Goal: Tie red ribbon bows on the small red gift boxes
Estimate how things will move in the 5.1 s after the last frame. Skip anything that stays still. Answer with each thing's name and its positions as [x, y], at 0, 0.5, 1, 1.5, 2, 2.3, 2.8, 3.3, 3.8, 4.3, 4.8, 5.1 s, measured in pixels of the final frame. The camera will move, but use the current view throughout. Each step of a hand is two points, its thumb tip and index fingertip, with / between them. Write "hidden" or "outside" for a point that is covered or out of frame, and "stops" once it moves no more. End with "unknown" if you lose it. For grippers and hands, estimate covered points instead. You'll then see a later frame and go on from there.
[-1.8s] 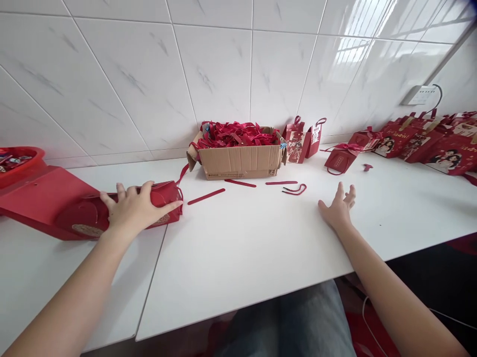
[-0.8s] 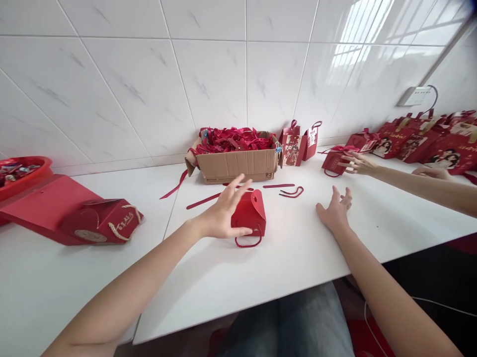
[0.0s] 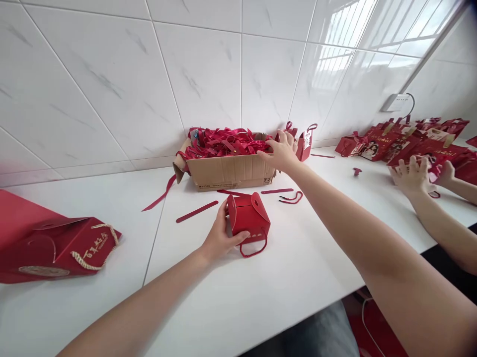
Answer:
small red gift box with cord handle: [248, 218] [249, 221] [249, 226] [251, 227] [254, 229] [254, 230] [253, 227] [248, 228] [249, 229] [254, 228] stops
red satin ribbon: hidden hidden [343, 232] [291, 239] [292, 241] [292, 242] [299, 247] [294, 243] [286, 246] [273, 232] [264, 231] [264, 234]
left hand: [248, 232]/[231, 198] [250, 233]/[235, 198] [243, 235]/[233, 198] [246, 216]/[251, 207] [254, 220]/[260, 218] [255, 214]/[260, 220] [251, 206]/[252, 210] [228, 181]/[227, 192] [246, 219]/[239, 207] [248, 219]/[250, 202] [247, 207]/[243, 202] [245, 200]/[240, 201]

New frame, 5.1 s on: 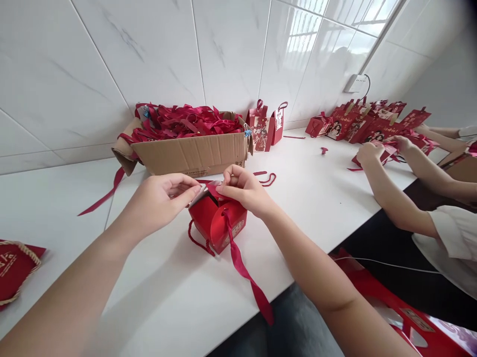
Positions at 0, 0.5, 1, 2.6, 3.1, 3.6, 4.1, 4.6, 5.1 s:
small red gift box with cord handle: [218, 219] [219, 221] [219, 224] [207, 213] [219, 215] [218, 216] [224, 218] [228, 226] [226, 225]
red satin ribbon: [228, 224] [229, 227] [232, 232] hidden [206, 180] [227, 191] [231, 191] [227, 199] [221, 202]
right hand: [215, 187]/[229, 184] [214, 191]/[228, 187] [211, 193]/[223, 191] [204, 208]/[218, 203] [217, 185]/[237, 199] [249, 153]/[236, 176] [262, 154]/[252, 180] [240, 167]/[231, 183] [233, 166]/[224, 191]

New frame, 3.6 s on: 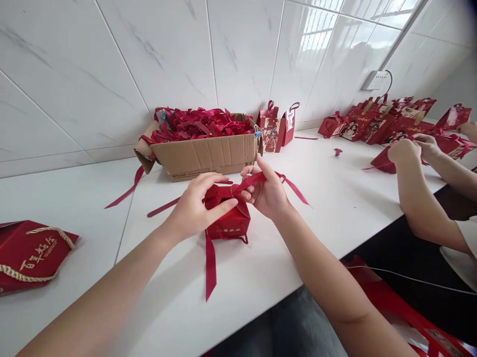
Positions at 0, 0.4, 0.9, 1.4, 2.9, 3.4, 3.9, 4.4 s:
small red gift box with cord handle: [227, 213] [234, 216] [236, 223] stops
red satin ribbon: [237, 189] [241, 190] [236, 198] [230, 200] [207, 191] [202, 176] [216, 146] [220, 143]
left hand: [236, 198]/[229, 182] [238, 209]/[238, 198] [241, 216]/[236, 207] [242, 216]/[224, 179] unknown
right hand: [259, 153]/[245, 175] [272, 155]/[261, 180] [250, 167]/[241, 182] [243, 166]/[234, 190] [283, 152]/[279, 144] [276, 94]/[280, 120] [242, 80]/[246, 108] [214, 84]/[233, 115]

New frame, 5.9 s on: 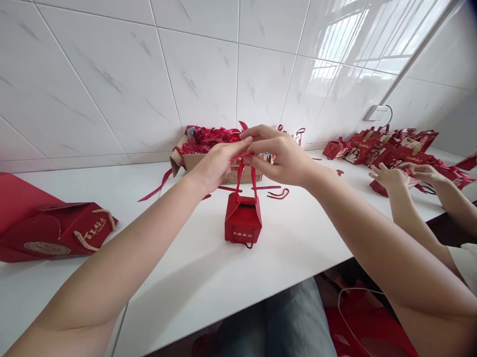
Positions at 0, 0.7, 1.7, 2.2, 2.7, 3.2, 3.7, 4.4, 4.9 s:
red satin ribbon: [243, 167] [243, 201] [244, 208] [242, 207] [244, 208] [245, 210] [256, 213] [255, 198] [250, 199]
left hand: [251, 139]/[252, 152] [202, 185]/[200, 194] [241, 209]/[240, 206] [237, 206]/[232, 211] [235, 206]/[230, 212] [233, 206]/[229, 212] [241, 209]/[247, 214] [246, 209]/[244, 210] [249, 195]/[249, 196]
right hand: [247, 154]/[244, 167] [306, 205]/[302, 215] [253, 209]/[251, 212] [253, 205]/[251, 210] [260, 206]/[257, 210] [261, 211]/[264, 214] [265, 215]/[269, 223] [266, 193]/[264, 197] [247, 204]/[248, 201]

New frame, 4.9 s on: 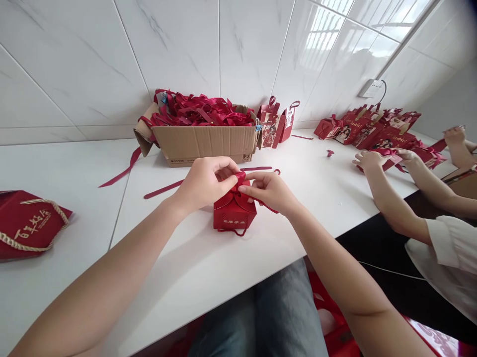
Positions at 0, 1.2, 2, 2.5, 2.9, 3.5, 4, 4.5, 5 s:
red satin ribbon: [241, 182] [239, 189] [239, 187] [230, 190] [232, 187] [233, 185] [228, 185] [233, 182] [234, 180]
left hand: [240, 178]/[240, 179] [234, 195]/[231, 193] [224, 195]/[218, 202] [219, 190]/[226, 185] [236, 173]/[238, 166] [231, 191]/[224, 192] [236, 192]/[229, 184] [234, 186]/[229, 176] [234, 181]/[233, 175]
right hand: [238, 188]/[238, 185] [237, 191]/[239, 193] [237, 193]/[237, 196] [238, 197]/[233, 202] [233, 197]/[242, 209] [236, 190]/[240, 179] [236, 188]/[233, 192] [236, 189]/[233, 188] [235, 184]/[233, 192]

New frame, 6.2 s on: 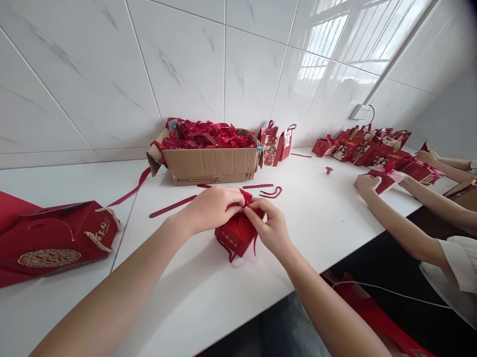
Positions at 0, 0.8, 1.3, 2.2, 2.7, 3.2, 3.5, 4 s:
red satin ribbon: [247, 202] [248, 203] [252, 212] [243, 212] [239, 212] stops
left hand: [242, 205]/[239, 215] [237, 207]/[234, 214] [238, 208]/[239, 213] [229, 202]/[239, 202] [235, 210]/[241, 211] [230, 202]/[236, 201] [238, 206]/[238, 208] [235, 206]/[232, 208]
right hand: [247, 208]/[246, 215] [248, 208]/[245, 213] [254, 206]/[253, 208] [256, 207]/[243, 203] [253, 210]/[240, 207] stops

